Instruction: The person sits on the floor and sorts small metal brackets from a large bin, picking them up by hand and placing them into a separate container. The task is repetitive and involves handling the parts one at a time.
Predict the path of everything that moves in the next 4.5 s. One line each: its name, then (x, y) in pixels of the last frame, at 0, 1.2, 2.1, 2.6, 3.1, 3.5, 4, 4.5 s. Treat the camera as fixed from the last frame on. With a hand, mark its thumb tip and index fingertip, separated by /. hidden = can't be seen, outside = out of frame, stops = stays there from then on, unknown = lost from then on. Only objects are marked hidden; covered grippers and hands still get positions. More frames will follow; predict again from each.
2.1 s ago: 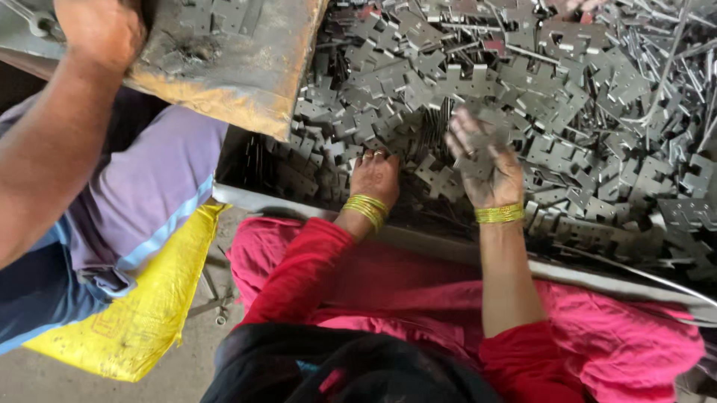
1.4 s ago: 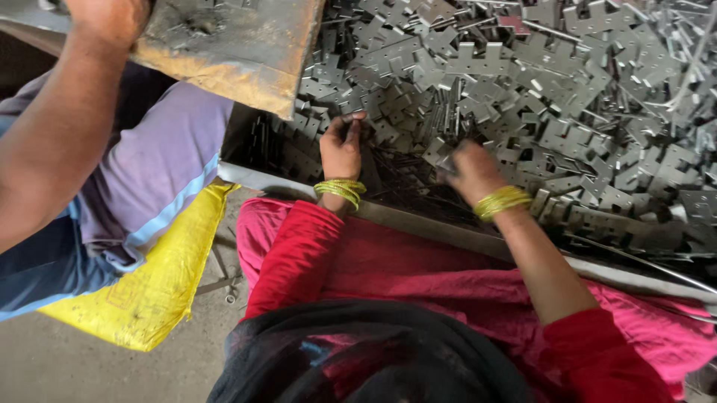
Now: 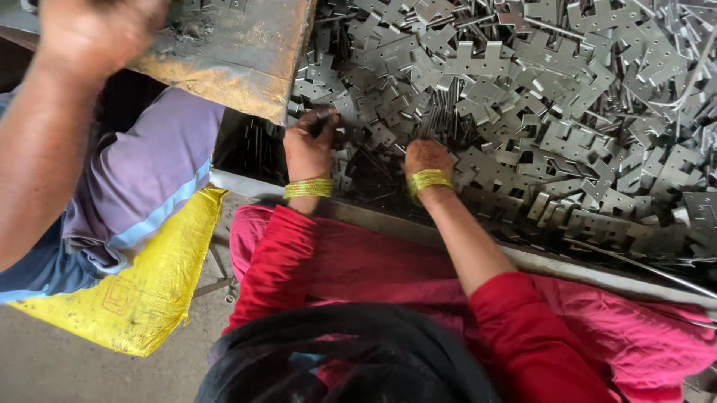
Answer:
notched steel hinge bracket: hidden (423, 169) (396, 151) (319, 40) (276, 28) (247, 20) hidden hidden
notched steel hinge bracket: (345, 115) (399, 141) (380, 147) (304, 35) hidden hidden hidden hidden
notched steel hinge bracket: hidden hidden hidden hidden hidden hidden (481, 185) (458, 181)
left hand: (338, 119)/(337, 112) (385, 151)/(382, 142) (379, 155)/(378, 139) (306, 48)/(304, 47) outside (379, 159)/(382, 152) (401, 125)/(401, 126) (469, 150)/(470, 142)
right hand: (403, 162)/(420, 157) (452, 147)/(437, 148) (451, 163)/(450, 151) (443, 190)/(446, 164) (456, 144)/(455, 136) (423, 155)/(423, 149) (502, 155)/(490, 154) (457, 167)/(461, 168)

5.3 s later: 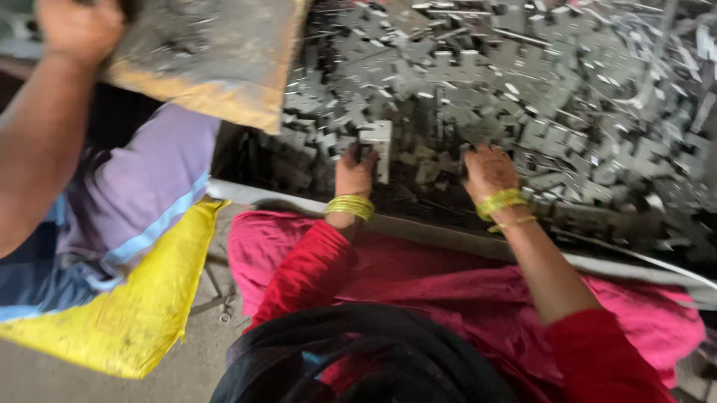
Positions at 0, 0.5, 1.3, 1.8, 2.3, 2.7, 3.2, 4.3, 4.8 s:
notched steel hinge bracket: (378, 150) (317, 109) (203, 33) (203, 33) (203, 33) hidden hidden hidden hidden
notched steel hinge bracket: hidden hidden hidden (418, 179) (423, 162) (401, 149) (401, 162) (245, 12) (237, 25)
notched steel hinge bracket: hidden hidden hidden hidden hidden hidden hidden (562, 108) (410, 155)
right hand: (466, 179)/(464, 160) (416, 182)/(435, 153) (394, 163)/(409, 146) (434, 145)/(427, 162) (442, 138)/(420, 139) (407, 149)/(406, 149) (515, 148)/(543, 130) (599, 85)/(581, 93) (401, 153)/(407, 153)

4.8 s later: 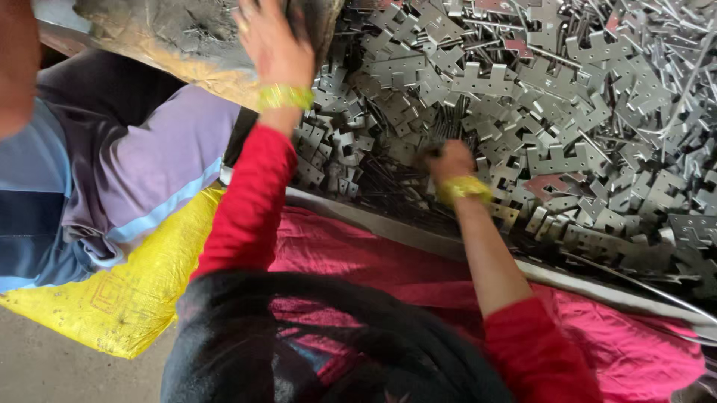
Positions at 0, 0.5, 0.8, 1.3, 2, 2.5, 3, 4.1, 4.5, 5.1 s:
notched steel hinge bracket: (273, 7) (263, 22) (263, 22) (263, 22) (263, 22) hidden hidden hidden hidden hidden
notched steel hinge bracket: (431, 157) (435, 164) (437, 168) (441, 176) (459, 167) (404, 157) (362, 120) (246, 19) stops
notched steel hinge bracket: hidden hidden hidden (358, 119) (414, 143) (392, 164) (351, 117) (231, 19) (231, 19) hidden
notched steel hinge bracket: hidden hidden hidden hidden hidden hidden hidden (475, 151) (471, 170) (415, 159)
left hand: (297, 18)/outside (400, 112)/(402, 98) (407, 122)/(407, 114) (363, 138)/(357, 132) (397, 144)/(395, 138) (394, 168)/(393, 164) (356, 129)/(357, 124) (410, 140)/(408, 138) (386, 116)/(379, 110) (417, 167)/(415, 158)
right hand: (423, 153)/(428, 155) (431, 168)/(429, 161) (438, 161)/(440, 157) (451, 187)/(450, 180) (464, 145)/(463, 142) (419, 144)/(417, 146) (470, 190)/(471, 171) (475, 171)/(477, 164) (464, 164)/(467, 150) (431, 156)/(430, 151)

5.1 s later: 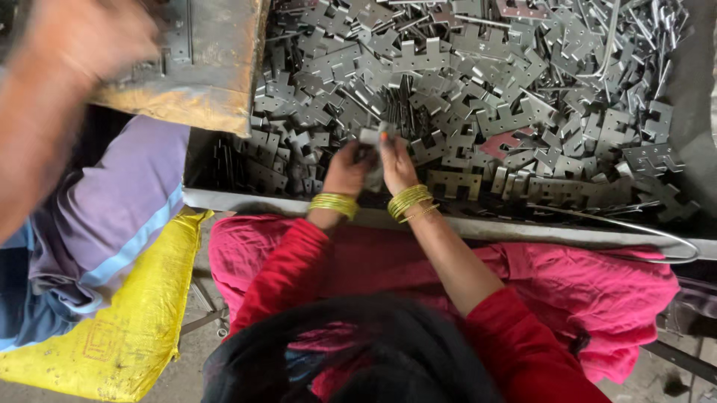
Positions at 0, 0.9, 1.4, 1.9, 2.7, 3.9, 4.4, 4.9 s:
notched steel hinge bracket: hidden hidden (442, 151) (422, 161) (423, 145) hidden (187, 33) (187, 33)
notched steel hinge bracket: hidden hidden hidden hidden hidden (434, 129) (413, 114) (427, 138)
left hand: (375, 154)/(373, 147) (238, 35)/(199, 3) (415, 146)/(413, 143) (357, 128)/(356, 122) (339, 119)/(335, 115) (210, 49)/(173, 21) (391, 135)/(377, 136) (373, 141)/(365, 134)
right hand: (386, 142)/(387, 138) (423, 154)/(423, 150) (444, 139)/(445, 135) (432, 134)/(435, 140) (417, 158)/(424, 152) (430, 133)/(422, 118) (416, 112)/(409, 106) (431, 141)/(432, 139)

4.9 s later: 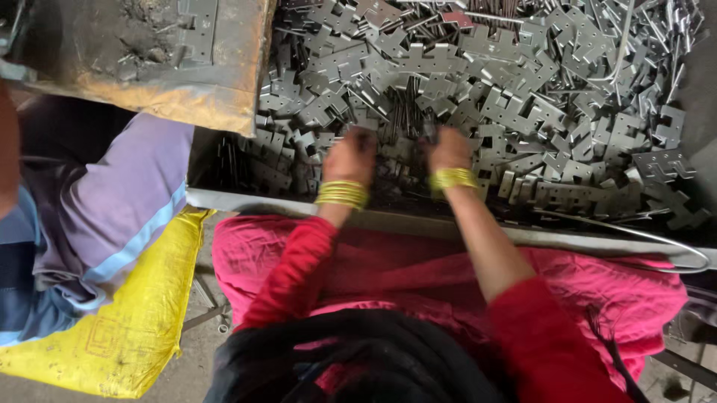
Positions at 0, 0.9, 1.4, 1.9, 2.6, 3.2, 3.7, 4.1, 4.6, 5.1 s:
notched steel hinge bracket: (430, 137) (501, 186) (459, 174) (454, 167) (332, 82) (177, 35) stops
notched steel hinge bracket: hidden hidden hidden hidden hidden hidden (485, 124) (409, 154) (469, 149) (426, 168)
left hand: (374, 140)/(367, 133) (429, 112)/(433, 94) (388, 144)/(380, 134) (446, 143)/(446, 123) (329, 102)/(317, 86) (377, 127)/(377, 120) (354, 140)/(339, 120) (334, 141)/(320, 130) (370, 137)/(372, 126) (403, 128)/(388, 121)
right hand: (434, 140)/(435, 138) (509, 167)/(503, 159) (459, 160)/(458, 158) (469, 147)/(448, 153) (507, 132)/(521, 127) (452, 135)/(466, 128) (477, 120)/(478, 102) (428, 152)/(415, 150) (471, 131)/(471, 128) (437, 146)/(433, 153)

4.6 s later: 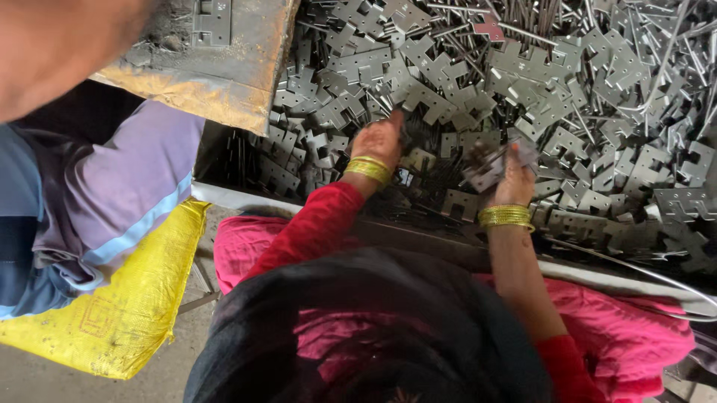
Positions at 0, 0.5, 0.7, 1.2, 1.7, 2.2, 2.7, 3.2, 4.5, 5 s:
notched steel hinge bracket: (494, 167) (448, 181) (445, 170) (377, 151) (281, 97) (137, 16) stops
notched steel hinge bracket: hidden (419, 153) (429, 164) (378, 141) hidden hidden hidden hidden hidden hidden
notched steel hinge bracket: hidden hidden hidden hidden (479, 146) (456, 113) (419, 96) (454, 185) (426, 155) (312, 68)
notched steel hinge bracket: hidden hidden hidden hidden hidden hidden hidden hidden (382, 146) (296, 62)
left hand: (391, 141)/(394, 130) (426, 136)/(411, 127) (432, 156)/(421, 134) (384, 147)/(369, 125) outside (343, 126)/(346, 120) (360, 132)/(361, 130) (387, 130)/(391, 116) (405, 175)/(388, 157) (297, 72)/(287, 59)
right hand: (495, 148)/(495, 144) (457, 157)/(451, 164) (468, 149)/(439, 152) (493, 135)/(503, 124) (470, 163)/(493, 150) (430, 112)/(430, 111) (393, 115)/(400, 118) (470, 164)/(466, 158) (426, 149)/(422, 147) (391, 174)/(378, 153)

